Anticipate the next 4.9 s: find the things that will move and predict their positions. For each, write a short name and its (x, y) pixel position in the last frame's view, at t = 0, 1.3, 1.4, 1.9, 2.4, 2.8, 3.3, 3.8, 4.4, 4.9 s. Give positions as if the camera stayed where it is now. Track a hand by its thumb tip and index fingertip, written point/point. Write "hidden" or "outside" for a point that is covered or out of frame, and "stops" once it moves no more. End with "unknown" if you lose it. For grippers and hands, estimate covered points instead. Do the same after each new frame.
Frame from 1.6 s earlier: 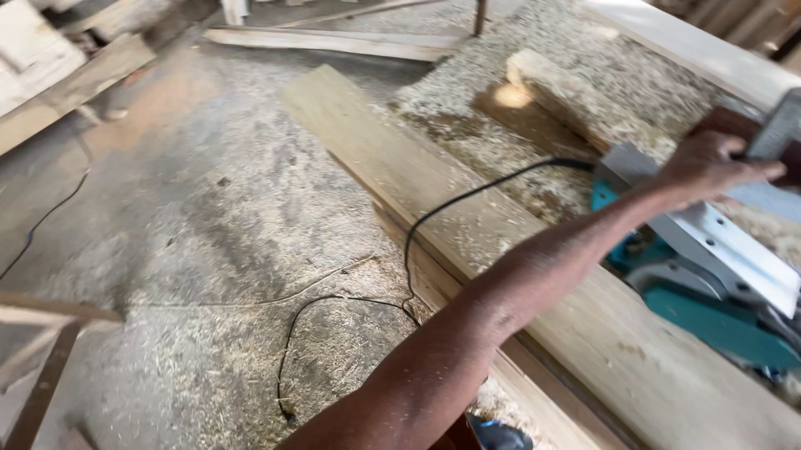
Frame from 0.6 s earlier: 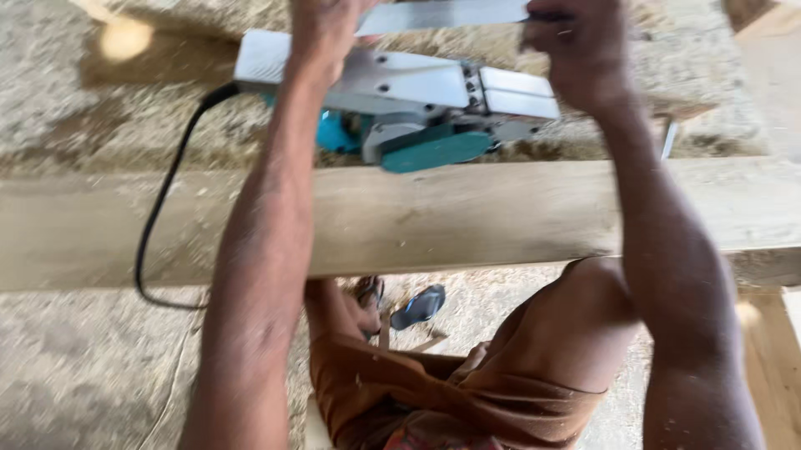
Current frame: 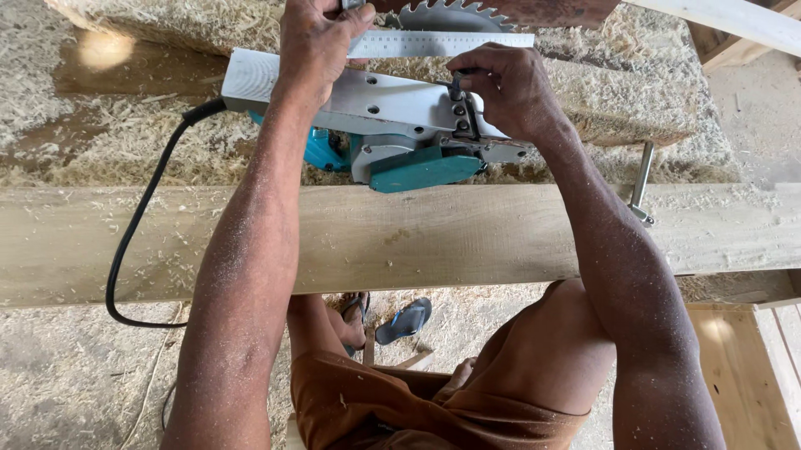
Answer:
steel try square: (400, 44) (422, 64) (421, 64) (423, 67) (439, 77) (436, 87) (433, 90) (430, 88) (435, 91) (441, 94)
small thin metal key tool: (457, 85) (479, 112) (475, 112) (476, 109) (488, 135) (489, 136) (477, 116) (472, 117) (471, 110) (479, 160)
left hand: (369, 13)/outside (393, 30)/(386, 20) (393, 31)/(385, 25) (393, 36)/(387, 26) (404, 45)/(399, 34) (412, 57)/(411, 53) (412, 68)/(408, 48) (407, 67)/(402, 46) (409, 74)/(404, 44) (403, 77)/(396, 53)
right hand: (464, 77)/(454, 71) (487, 105)/(474, 100) (484, 105)/(473, 101) (473, 110)/(474, 104) (501, 124)/(485, 121) (499, 126)/(482, 124) (473, 127)/(489, 120) (469, 128)/(473, 119) (469, 108)/(474, 106) (510, 168)/(501, 172)

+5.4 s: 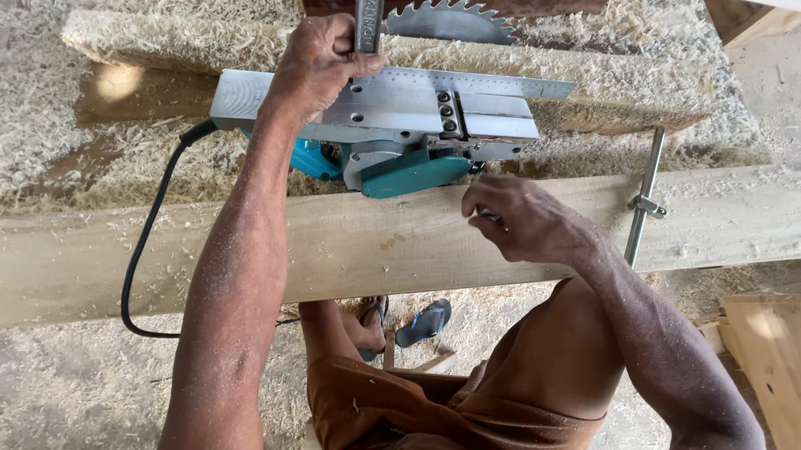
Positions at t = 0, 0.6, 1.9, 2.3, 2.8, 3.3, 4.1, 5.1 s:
teal and silver electric planer: (378, 130) (378, 130) (393, 156) (391, 156) (395, 161) (402, 164) (400, 163) (392, 160)
steel try square: (425, 80) (432, 87) (440, 94) (440, 93) (443, 112) (447, 127) stops
small chrome socket: (482, 214) (481, 232) stops
left hand: (380, 66)/(372, 48) (389, 72)/(383, 43) (397, 79)/(392, 57) (397, 78)/(391, 57) (391, 100)/(380, 86) (400, 115)/(390, 99) stops
right hand: (472, 216)/(470, 209) (471, 203)/(466, 181) (464, 189)/(453, 166) (466, 188)/(461, 164) stops

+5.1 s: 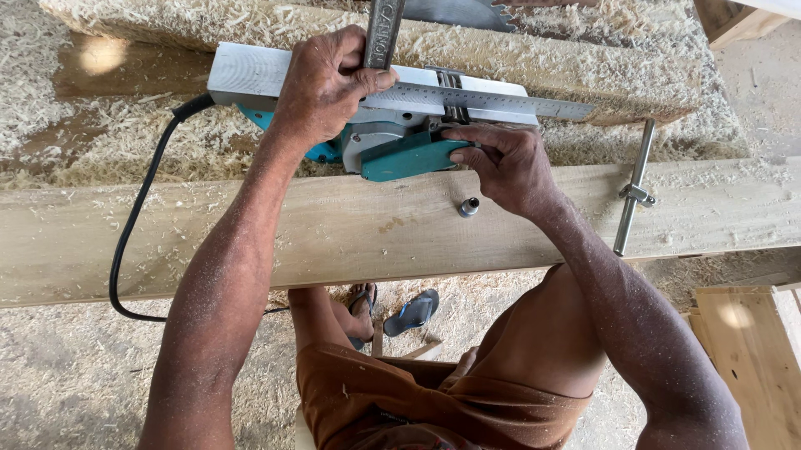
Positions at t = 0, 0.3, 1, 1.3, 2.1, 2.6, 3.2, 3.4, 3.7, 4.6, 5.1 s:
steel try square: (434, 95) (427, 87) (432, 76) (431, 76) (427, 62) (430, 64) (429, 62) (428, 59) (429, 59) (431, 58) (443, 89)
left hand: (392, 79)/(382, 62) (382, 67)/(370, 55) (381, 58)/(373, 40) (384, 60)/(374, 45) (383, 43)/(375, 23) (385, 45)/(377, 26) (385, 41)/(378, 22) (385, 40)/(378, 19) (386, 38)/(380, 16) (395, 38)/(387, 8) (398, 70)/(387, 56)

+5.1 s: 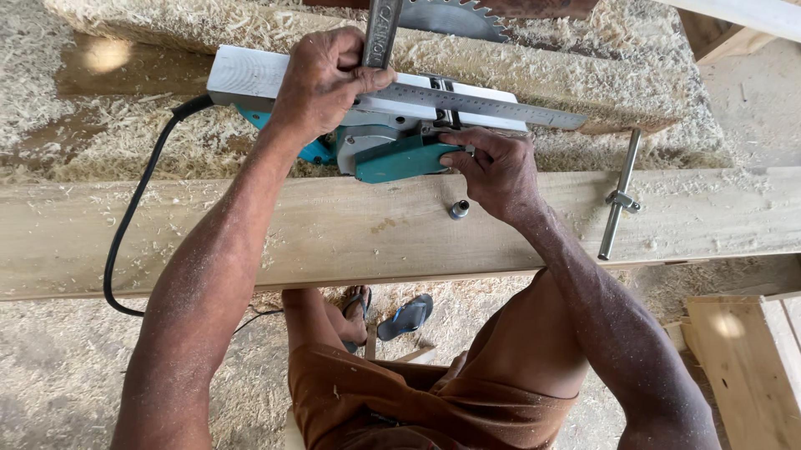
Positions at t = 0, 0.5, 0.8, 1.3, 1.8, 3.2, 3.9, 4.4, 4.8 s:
teal and silver electric planer: (372, 117) (371, 117) (371, 116) (372, 116) (371, 115) (375, 114) (370, 82) (363, 85) (356, 88)
steel try square: (432, 98) (431, 102) (432, 101) (430, 101) (430, 100) (544, 107) hidden hidden hidden
left hand: (388, 78)/(378, 65) (384, 85)/(376, 70) (387, 84)/(376, 71) (390, 83)/(380, 73) (396, 80)/(385, 70) (458, 86)/(446, 82) unknown
right hand: (447, 159)/(445, 138) (444, 159)/(444, 138) (445, 160)/(444, 138) (447, 155)/(442, 138) (451, 155)/(446, 137) (553, 154)/(565, 151) (453, 150)/(448, 145) unknown

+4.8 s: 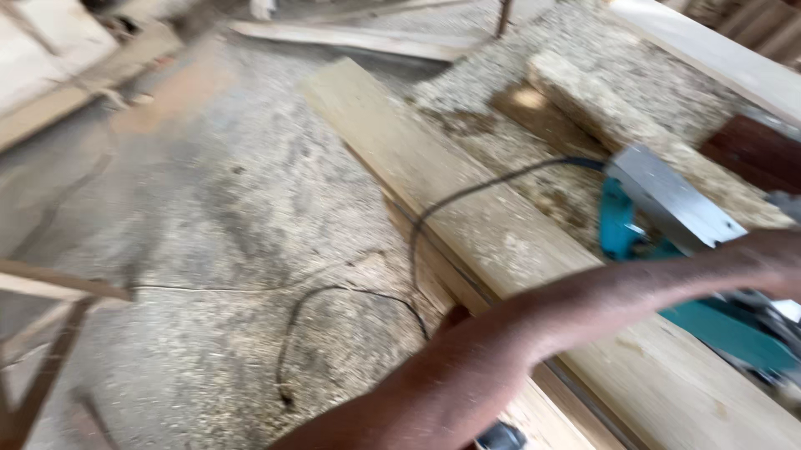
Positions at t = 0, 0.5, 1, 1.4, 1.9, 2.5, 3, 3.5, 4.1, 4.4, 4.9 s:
teal and silver electric planer: (701, 250) (673, 264) (677, 264) (675, 263) (674, 264) (675, 266) (677, 266) (676, 266) (676, 266) (679, 267) (686, 268)
small thin metal key tool: hidden outside outside outside outside outside outside outside outside outside (800, 281)
left hand: outside/(790, 294) (794, 297)/(782, 308) outside/(800, 310) (793, 309)/(797, 315) (799, 311)/outside (794, 307)/outside (800, 310)/outside (788, 299)/outside outside outside (782, 298)/(788, 310)

